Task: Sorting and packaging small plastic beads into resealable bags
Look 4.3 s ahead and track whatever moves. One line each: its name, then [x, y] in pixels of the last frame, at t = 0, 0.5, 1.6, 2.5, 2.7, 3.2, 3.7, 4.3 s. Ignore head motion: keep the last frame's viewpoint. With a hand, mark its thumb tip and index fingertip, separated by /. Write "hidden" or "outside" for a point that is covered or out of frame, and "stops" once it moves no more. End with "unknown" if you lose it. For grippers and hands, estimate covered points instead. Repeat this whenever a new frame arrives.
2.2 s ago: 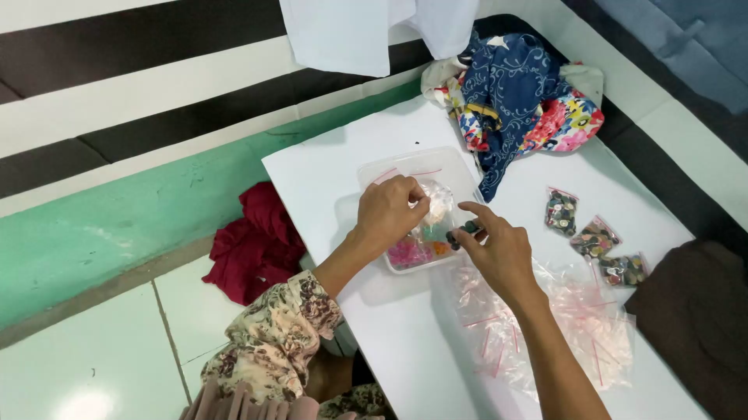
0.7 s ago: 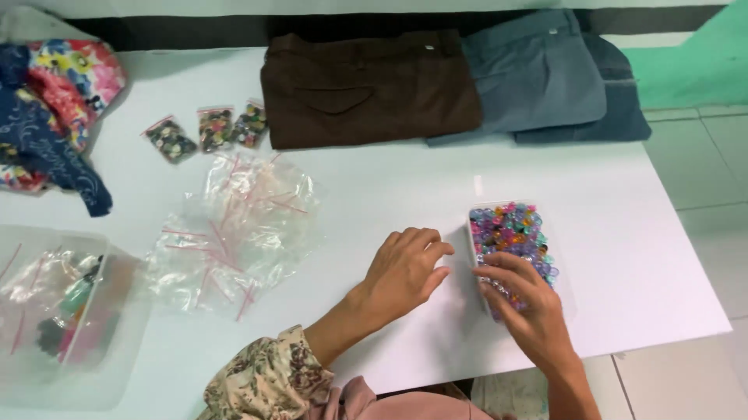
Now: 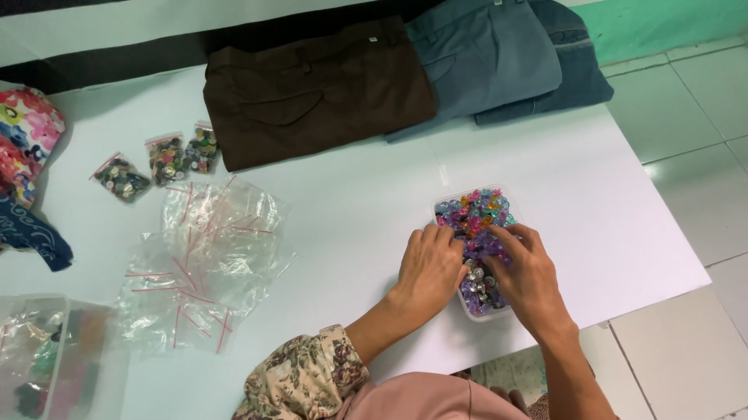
purple translucent bead: hidden hidden [406, 246] hidden hidden [355, 244] stops
purple translucent bead: hidden hidden [415, 244] hidden hidden [364, 242] stops
left hand: [464, 269]/[457, 251] [477, 247]/[475, 240] [405, 251]/[398, 244] [363, 244]/[362, 232] [405, 243]/[406, 234] [473, 250]/[470, 238] [475, 245]/[471, 236] [393, 265]/[387, 252]
right hand: [489, 257]/[493, 225] [494, 257]/[494, 242] [417, 250]/[417, 238] [379, 246]/[373, 232] [420, 250]/[413, 236] [486, 243]/[490, 232] [494, 247]/[496, 237] [419, 255]/[416, 244]

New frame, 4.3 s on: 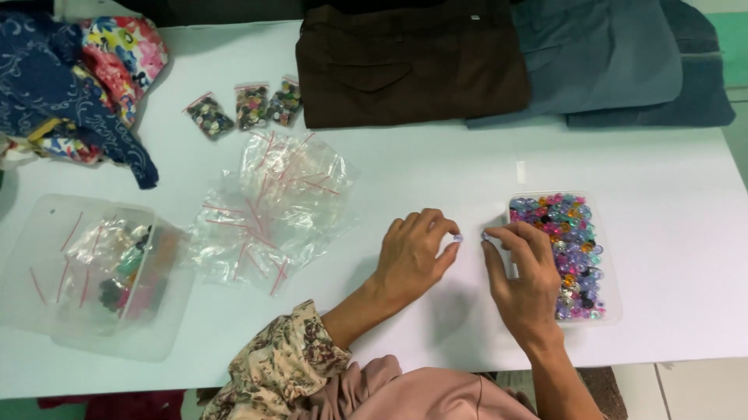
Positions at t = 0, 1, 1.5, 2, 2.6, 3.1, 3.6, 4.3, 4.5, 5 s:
purple translucent bead: [458, 237] [414, 241] stops
purple translucent bead: [485, 236] [424, 242] stops
left hand: [454, 247]/[452, 233] [414, 247]/[411, 230] [483, 252]/[485, 246] [541, 267]/[548, 250] [538, 250]/[541, 249] [514, 268]/[525, 255] [410, 274]/[410, 265] [411, 265]/[410, 256] [413, 265]/[412, 256] [419, 262]/[414, 257]
right hand: [488, 242]/[489, 230] [429, 248]/[431, 235] [497, 304]/[495, 289] [566, 269]/[573, 262] [564, 268]/[571, 263] [548, 276]/[554, 263] [431, 276]/[432, 267] [423, 271]/[425, 261] [424, 270]/[426, 261] [431, 275]/[431, 263]

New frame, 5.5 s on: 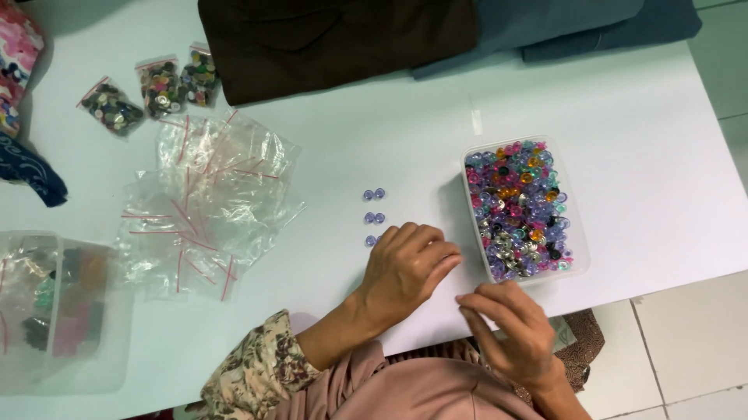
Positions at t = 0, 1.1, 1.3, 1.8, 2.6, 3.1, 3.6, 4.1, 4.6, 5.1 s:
purple translucent bead: hidden hidden hidden [415, 253] [380, 255] [380, 264] stops
purple translucent bead: hidden hidden hidden [423, 255] [391, 264] stops
left hand: [459, 257]/[452, 250] [518, 232]/[513, 231] [517, 236]/[508, 236] [408, 259]/[403, 246] [374, 273]/[367, 258] [375, 270]/[371, 259] [379, 274]/[372, 261] [485, 264]/[484, 249] [486, 257]/[485, 256] [491, 252]/[492, 250]
right hand: [463, 309]/[462, 298] [524, 248]/[531, 235] [524, 249]/[530, 235] [422, 262]/[422, 244] [391, 269]/[387, 260] [388, 271]/[381, 258] [394, 278]/[384, 265] [518, 270]/[521, 248] [518, 225]/[508, 217] [515, 226]/[516, 213]

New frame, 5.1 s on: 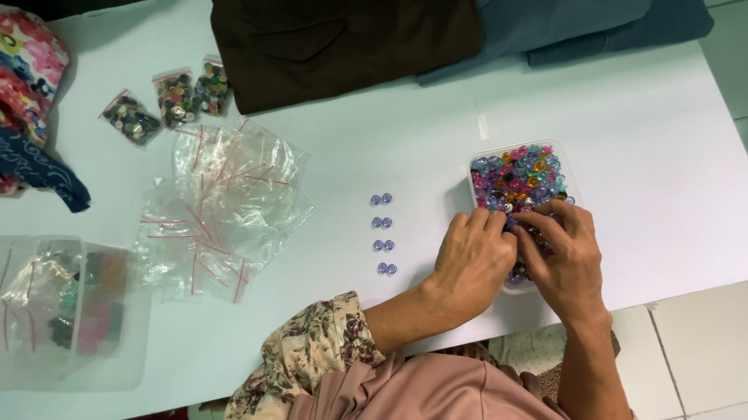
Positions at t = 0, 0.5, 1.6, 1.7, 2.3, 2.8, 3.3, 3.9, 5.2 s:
purple translucent bead: hidden [424, 209] [385, 178] stops
purple translucent bead: hidden [459, 217] [392, 178] stops
small clear resealable bag: hidden hidden hidden hidden hidden [206, 299] [205, 308] [292, 288] [341, 290]
left hand: [496, 254]/[497, 251] [424, 219]/[419, 205] [377, 183]/[376, 176] [376, 182]/[376, 177] [307, 223]/[308, 213] [199, 308]/[199, 299] [210, 332]/[196, 302] [289, 284]/[286, 295] [358, 306]/[349, 263]
right hand: [519, 227]/[520, 215] [460, 223]/[464, 209] [395, 185]/[393, 175] [394, 186]/[391, 176] [329, 214]/[321, 203] [239, 291]/[214, 287] [221, 307]/[204, 304] [338, 288]/[325, 278] [357, 300]/[355, 284]

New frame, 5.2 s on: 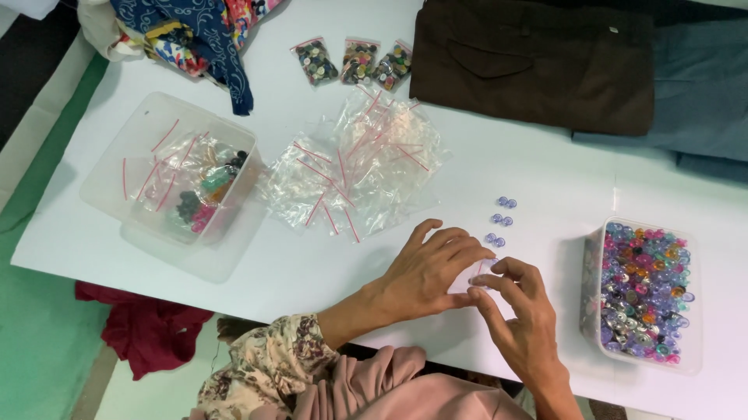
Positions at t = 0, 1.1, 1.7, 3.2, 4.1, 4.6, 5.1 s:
small clear resealable bag: [470, 278] [461, 260] [462, 263] [461, 264] [460, 260] [460, 260] [460, 247]
left hand: [488, 296]/[488, 257] [477, 287]/[484, 245] [474, 288]/[484, 247] [475, 287]/[483, 244] [471, 282]/[482, 242] [472, 281]/[481, 239] [476, 269]/[480, 224]
right hand: [476, 293]/[476, 279] [484, 289]/[489, 272] [486, 287]/[490, 272] [492, 265]/[494, 253] [478, 270]/[480, 255] [501, 256]/[503, 242] [494, 241]/[496, 228]

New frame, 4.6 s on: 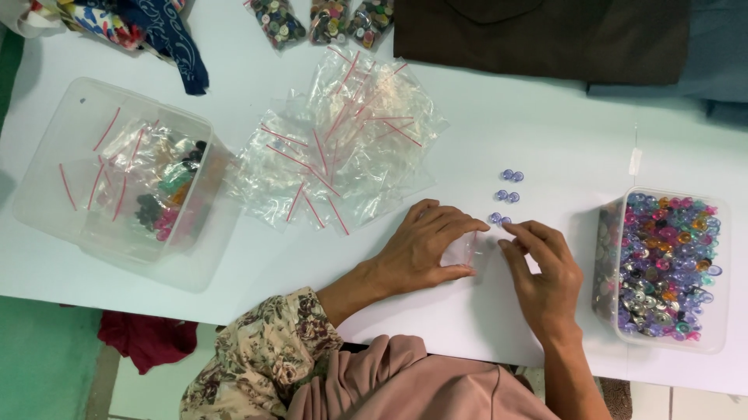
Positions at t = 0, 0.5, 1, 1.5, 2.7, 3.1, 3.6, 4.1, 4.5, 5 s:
purple translucent bead: [501, 195] [501, 195] [501, 195] [501, 195] hidden hidden [485, 234] hidden hidden hidden
purple translucent bead: [513, 197] [513, 197] [513, 197] [513, 197] hidden hidden [492, 236] hidden hidden hidden
small clear resealable bag: [460, 250] [460, 238] stops
left hand: [474, 271]/[483, 225] [479, 261]/[482, 211] stops
right hand: [507, 242]/[508, 227] [498, 223]/[499, 209] [496, 224]/[500, 211] [497, 238]/[499, 221] [506, 204]/[501, 193] [504, 205]/[501, 195] [490, 241]/[486, 227] [520, 209]/[518, 197] [509, 183]/[509, 166] [508, 180]/[507, 169]

